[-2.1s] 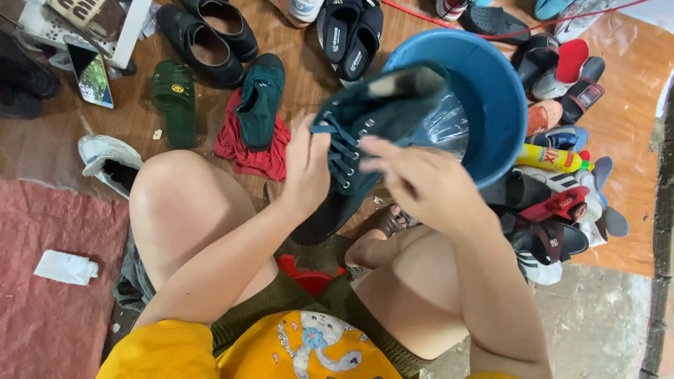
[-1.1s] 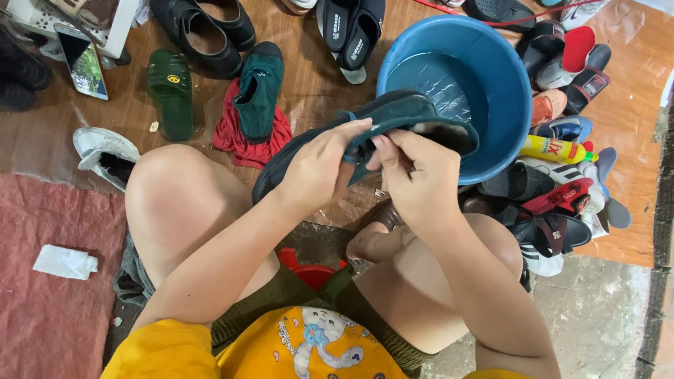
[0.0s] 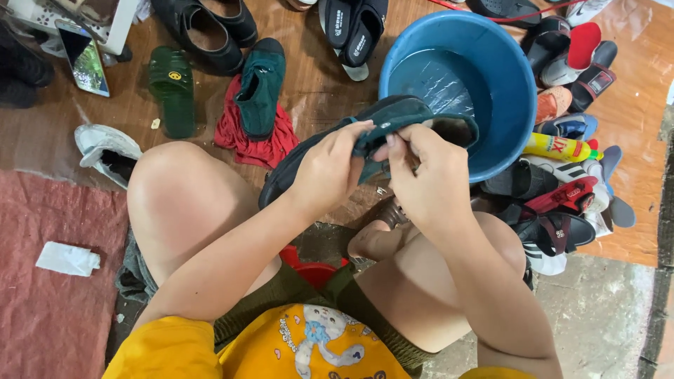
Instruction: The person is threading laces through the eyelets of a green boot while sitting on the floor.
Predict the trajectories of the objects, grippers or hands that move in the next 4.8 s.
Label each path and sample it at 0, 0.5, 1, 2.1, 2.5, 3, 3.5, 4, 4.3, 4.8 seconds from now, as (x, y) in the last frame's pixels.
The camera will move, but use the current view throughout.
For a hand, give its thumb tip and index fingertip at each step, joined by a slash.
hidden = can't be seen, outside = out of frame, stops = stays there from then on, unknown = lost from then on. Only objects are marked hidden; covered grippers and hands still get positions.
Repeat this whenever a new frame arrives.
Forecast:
dark green canvas boot: (371, 142) (371, 142) (377, 149) (385, 163) (382, 177) (379, 197) (387, 200) (386, 188) (384, 175) (406, 147)
teal shoelace: (363, 142) (373, 138) (388, 138) (400, 154) (400, 159) (397, 179) (435, 140) (384, 161) (372, 155) (389, 140)
left hand: (358, 147)/(367, 127) (367, 149)/(371, 134) (378, 159)/(379, 143) (387, 172)/(391, 155) (381, 176)/(391, 160) (377, 183)/(388, 175) (369, 186)/(379, 175) (369, 163)/(374, 162) (362, 155)/(367, 152) (365, 162)/(373, 132)
right hand: (396, 133)/(383, 147) (390, 132)/(387, 131) (402, 123)/(404, 124) (413, 144)/(411, 112) (410, 154)/(390, 121) (414, 173)/(402, 163) (519, 68)/(530, 53) (463, 98)/(448, 91) (442, 161)/(428, 130) (454, 132)/(453, 119)

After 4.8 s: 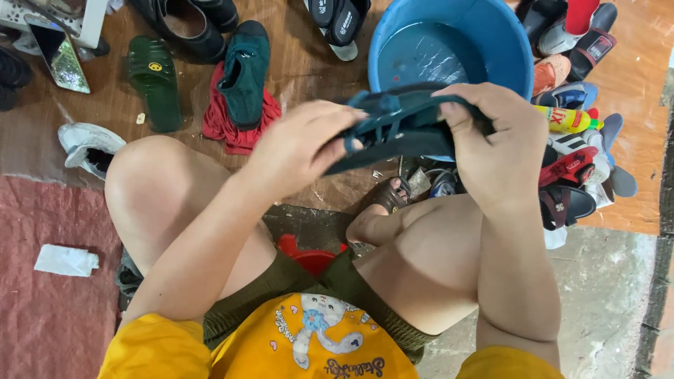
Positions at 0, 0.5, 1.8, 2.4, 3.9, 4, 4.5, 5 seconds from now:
dark green canvas boot: (395, 128) (397, 116) (408, 124) (397, 162) (378, 145) (378, 150) (391, 143) (378, 150)
teal shoelace: (377, 121) (380, 105) (369, 77) (392, 93) (345, 124) (365, 153) (351, 132) (346, 119)
left hand: (353, 146)/(360, 113) (310, 100)/(305, 100) (393, 127)/(404, 97) (384, 160)/(381, 147) (371, 168)/(374, 153) (374, 168)/(374, 155) (317, 148)/(367, 96) (325, 114)/(325, 111)
right hand: (445, 110)/(443, 95) (477, 88)/(476, 70) (443, 93)/(443, 80) (424, 118)/(424, 66) (394, 174)/(385, 150) (396, 171)/(391, 156) (423, 154)/(423, 142) (421, 158)/(419, 145)

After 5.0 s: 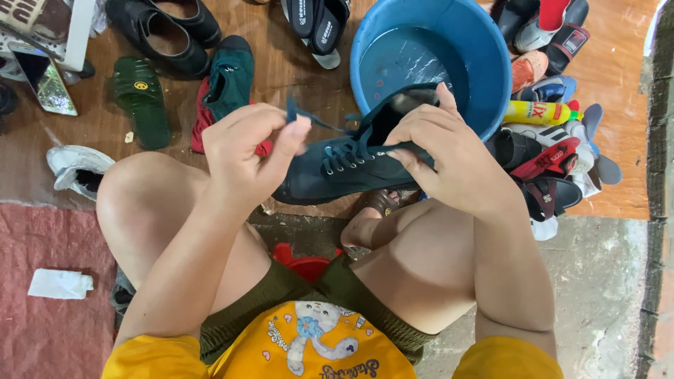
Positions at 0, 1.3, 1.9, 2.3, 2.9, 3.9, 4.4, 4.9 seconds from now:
dark green canvas boot: (358, 156) (351, 173) (348, 178) (353, 170) (348, 158) (312, 169) (315, 154) (315, 154)
teal shoelace: (321, 128) (337, 156) (348, 160) (324, 161) (339, 122) (320, 143) (307, 154) (308, 154)
left hand: (300, 125)/(300, 122) (348, 165)/(356, 163) (342, 167)/(359, 163) (337, 169)/(360, 133) (355, 168)/(356, 157) (315, 123)/(309, 117) (283, 136)/(283, 133) (277, 154)/(274, 157)
right hand: (400, 160)/(396, 148) (392, 172)/(382, 164) (386, 176)/(377, 166) (385, 162)/(381, 148) (378, 156)/(376, 144) (315, 160)/(320, 156) (330, 169)/(333, 166) (320, 178)/(321, 176)

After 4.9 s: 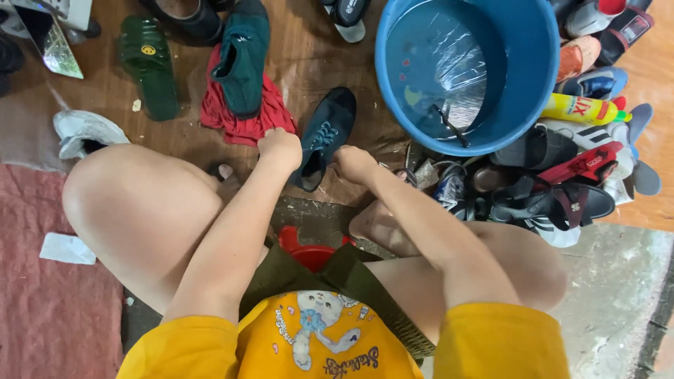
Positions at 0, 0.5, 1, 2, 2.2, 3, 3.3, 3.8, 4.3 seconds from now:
teal shoelace: (322, 139) (327, 141) (333, 144) (340, 148) stops
left hand: (289, 138)/(285, 139) (294, 146)/(283, 137) (295, 144)/(296, 150) (342, 136)/(345, 139) (345, 142)/(348, 146) (342, 134)/(352, 137) (337, 143)/(345, 140) (339, 148)/(344, 136) (342, 150)/(347, 136)
right hand: (334, 166)/(334, 164) (366, 165)/(376, 167) (376, 164)/(375, 168) (348, 144)/(348, 145) (352, 142)/(353, 144) (348, 164)/(358, 164) (354, 166)/(358, 170) (342, 172)/(341, 165) (354, 152)/(347, 150)

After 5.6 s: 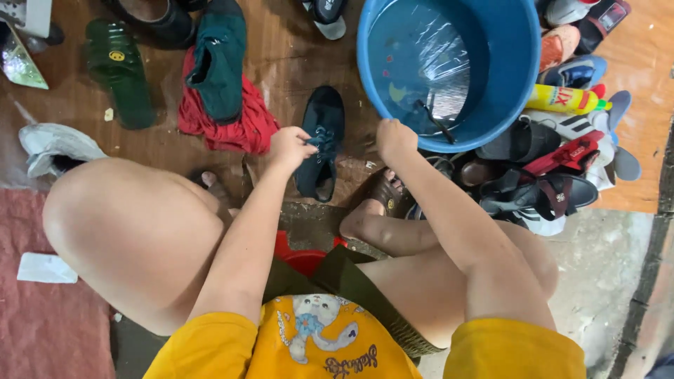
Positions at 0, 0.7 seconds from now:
left hand: (313, 150)/(309, 140) (297, 146)/(290, 138)
right hand: (387, 132)/(387, 134) (387, 156)/(390, 149)

